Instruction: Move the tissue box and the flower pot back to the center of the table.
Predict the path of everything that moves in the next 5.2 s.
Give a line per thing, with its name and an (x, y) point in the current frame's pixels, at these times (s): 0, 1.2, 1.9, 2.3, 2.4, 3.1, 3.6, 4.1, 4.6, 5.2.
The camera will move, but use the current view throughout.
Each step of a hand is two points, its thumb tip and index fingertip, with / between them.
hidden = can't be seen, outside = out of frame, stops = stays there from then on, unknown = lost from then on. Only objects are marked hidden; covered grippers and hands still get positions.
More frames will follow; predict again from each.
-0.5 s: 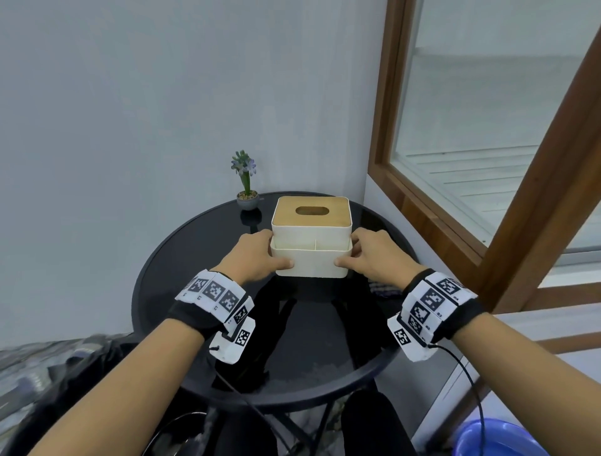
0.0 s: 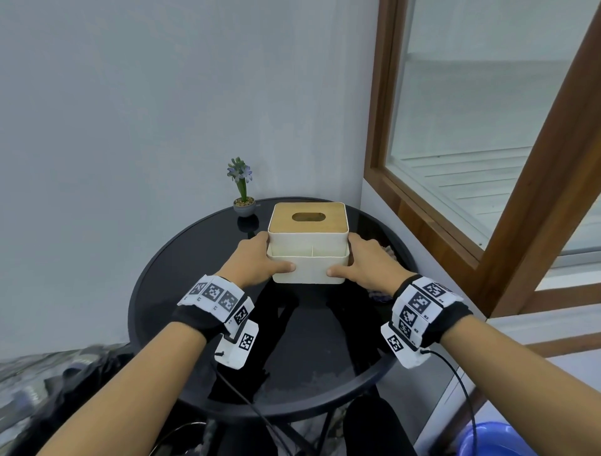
small gray pot with blue flowers: (243, 196) (243, 196) (243, 196) (243, 196) (243, 196) (243, 196) (243, 196) (243, 196) (245, 196) (245, 216)
left hand: (294, 266)/(276, 242) (294, 270)/(275, 235) (296, 260)/(276, 228) (293, 262)/(276, 229) (292, 262)/(275, 229) (271, 254)/(251, 222) (252, 227)/(229, 213) (253, 212)/(231, 202) (255, 211)/(240, 203) (253, 236)/(242, 222)
right hand: (328, 271)/(342, 239) (325, 270)/(338, 229) (331, 252)/(336, 218) (329, 252)/(336, 218) (329, 252)/(336, 218) (317, 227)/(331, 200) (273, 211)/(285, 191) (266, 213)/(278, 195) (268, 217)/(279, 198) (269, 215)/(282, 202)

